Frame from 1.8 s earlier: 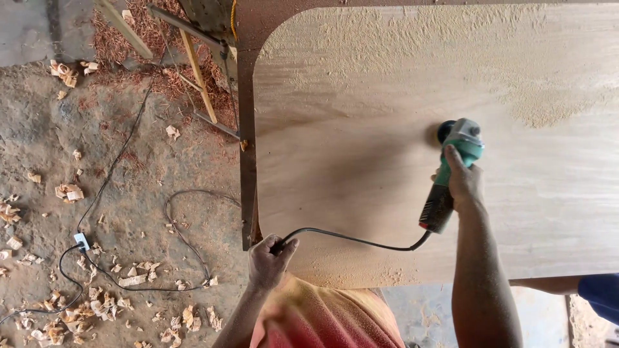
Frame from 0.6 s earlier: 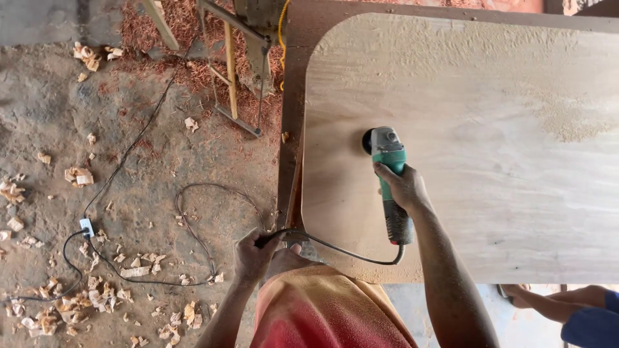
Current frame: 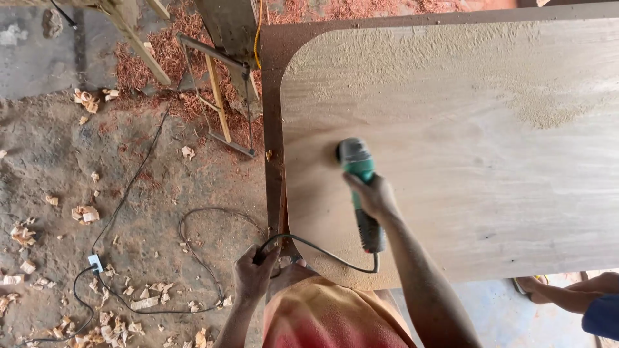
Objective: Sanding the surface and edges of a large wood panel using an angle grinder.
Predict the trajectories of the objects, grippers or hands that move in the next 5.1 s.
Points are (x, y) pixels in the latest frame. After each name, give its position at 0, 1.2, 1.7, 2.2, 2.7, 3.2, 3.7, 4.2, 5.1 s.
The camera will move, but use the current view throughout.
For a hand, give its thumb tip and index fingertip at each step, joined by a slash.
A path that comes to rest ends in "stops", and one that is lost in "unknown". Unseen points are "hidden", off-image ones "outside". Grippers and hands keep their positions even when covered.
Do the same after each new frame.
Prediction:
green angle grinder: (361, 186) (518, 165) (402, 153) (325, 166) (314, 163) (368, 158) (448, 154) (478, 152) (414, 149)
black grinder power cord: (314, 247) (367, 237) (317, 244) (331, 217) (331, 217) (331, 217) (331, 217) (331, 217) (357, 250)
left hand: (276, 250)/(272, 257) (347, 233)/(337, 242) (282, 230)/(274, 232) (316, 191)/(304, 185) (319, 162)/(315, 173) (376, 151)/(364, 167) (462, 147)/(438, 170) (501, 148)/(468, 160) (325, 235)/(310, 243)
right hand: (345, 178)/(355, 188) (519, 143)/(510, 156) (389, 138)/(393, 152) (307, 163)/(322, 169) (297, 160)/(309, 163) (350, 149)/(360, 159) (437, 140)/(436, 155) (476, 134)/(469, 150) (401, 140)/(404, 148)

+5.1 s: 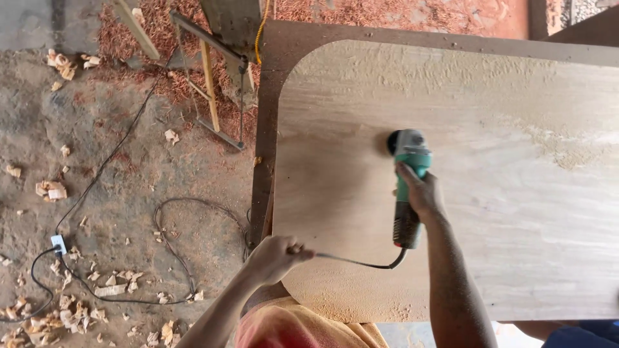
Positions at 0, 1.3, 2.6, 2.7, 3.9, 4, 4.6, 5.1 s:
green angle grinder: (410, 178) (311, 164) (343, 177) (359, 177) (343, 162) (338, 163) (388, 173) (339, 167)
black grinder power cord: (339, 258) (294, 269) (301, 272) (307, 272) (297, 259) (297, 261) (308, 259) (297, 258)
left hand: (311, 256)/(295, 261) (233, 282)/(230, 283) (252, 278)/(249, 276) (264, 281)/(261, 281) (265, 272)/(262, 271) (260, 272)/(256, 270) (278, 268)/(278, 267) (272, 268)/(269, 267)
right hand: (399, 167)/(400, 174) (292, 154)/(307, 163) (325, 168)/(336, 176) (342, 165)/(351, 174) (326, 151)/(335, 162) (323, 153)/(334, 163) (376, 158)/(379, 169) (321, 159)/(334, 170)

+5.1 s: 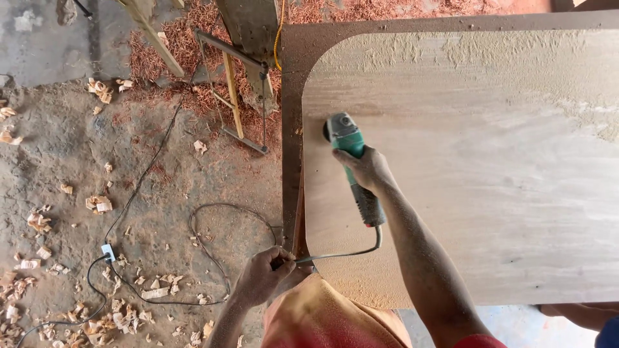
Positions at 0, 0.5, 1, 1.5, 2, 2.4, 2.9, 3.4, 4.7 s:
green angle grinder: (353, 161) (434, 160) (422, 167) (398, 178) (381, 198) (445, 186) (420, 159) (349, 162) (363, 148)
black grinder power cord: (319, 257) (355, 260) (346, 259) (333, 274) (324, 282) (347, 278) (341, 262) (304, 266) (311, 259)
left hand: (292, 264)/(289, 263) (324, 267)/(320, 265) (316, 265)/(312, 264) (302, 282)/(298, 281) (296, 281)/(294, 281) (313, 287)/(313, 284) (308, 274)/(308, 270) (269, 282)/(269, 278) (280, 278)/(278, 274)
right hand: (334, 154)/(348, 165) (420, 147)/(423, 156) (409, 153)/(413, 164) (383, 165)/(389, 175) (365, 189)/(374, 195) (436, 170)/(439, 177) (409, 144)/(412, 152) (331, 155)/(343, 161) (348, 136)/(354, 142)

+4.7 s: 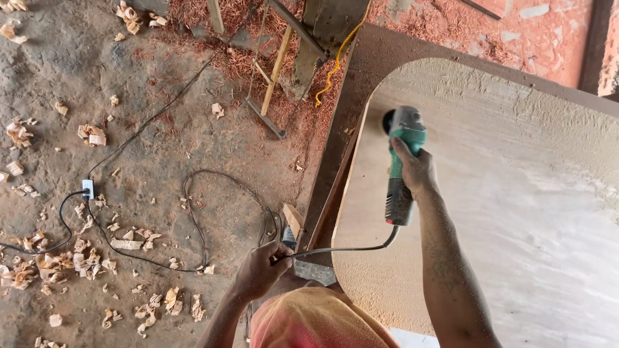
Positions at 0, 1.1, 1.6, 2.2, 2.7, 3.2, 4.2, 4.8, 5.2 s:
green angle grinder: (404, 157) (480, 194) (483, 204) (452, 192) (484, 212) (425, 187) (390, 173) (390, 177) (390, 181)
black grinder power cord: (324, 250) (380, 269) (378, 265) (372, 264) (378, 266) (346, 261) (324, 255) (352, 263) (352, 263)
left hand: (289, 261)/(287, 257) (348, 271)/(345, 265) (352, 267)/(350, 261) (346, 265)/(342, 260) (351, 266)/(348, 261) (315, 267)/(313, 261) (289, 261)/(289, 255) (387, 217)/(365, 193) (403, 185)/(377, 180)
right hand: (396, 141)/(394, 149) (477, 175)/(470, 187) (482, 187)/(472, 195) (443, 179)/(441, 188) (486, 195)/(476, 205) (417, 171)/(415, 180) (378, 159)/(382, 172) (383, 163)/(383, 173) (377, 171)/(381, 178)

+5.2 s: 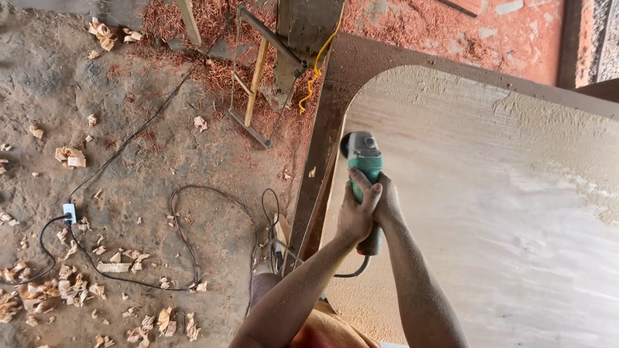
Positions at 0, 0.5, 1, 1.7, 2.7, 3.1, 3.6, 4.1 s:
green angle grinder: (367, 182) (362, 180) (356, 180) (453, 202) (473, 196) (529, 217) (469, 208) (425, 185)
left hand: (377, 186)/(355, 181) (372, 187)/(354, 180) (361, 186)/(353, 180) (465, 202)/(438, 201) (491, 200)/(467, 201) (547, 214)/(511, 216) (477, 204)/(453, 208) (428, 181)/(413, 188)
right hand: (353, 172)/(360, 179) (348, 172)/(357, 177) (342, 173)/(351, 177) (454, 186)/(442, 198) (469, 182)/(463, 193) (535, 199)/(513, 212) (469, 191)/(454, 205) (422, 168)/(414, 184)

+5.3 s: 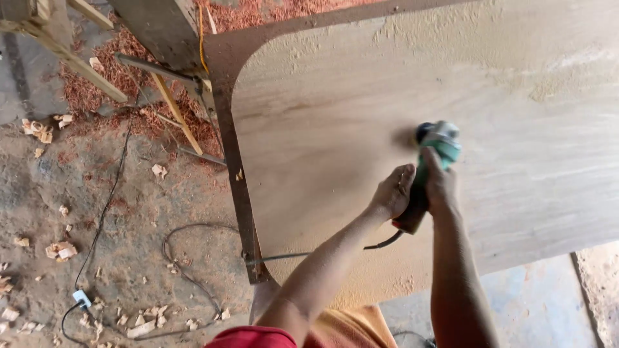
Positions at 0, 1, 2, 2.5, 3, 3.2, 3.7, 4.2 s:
green angle grinder: (430, 166) (397, 302) outside outside (349, 339) (364, 344) (363, 343) (368, 341)
left hand: (410, 167)/(407, 169) (363, 338)/(362, 314) outside outside outside outside outside outside/(340, 343)
right hand: (429, 150)/(423, 159) (378, 316)/(405, 314) outside outside/(359, 338) (365, 347)/(357, 330) (379, 347)/(371, 330) outside/(370, 332) (381, 344)/(373, 329)

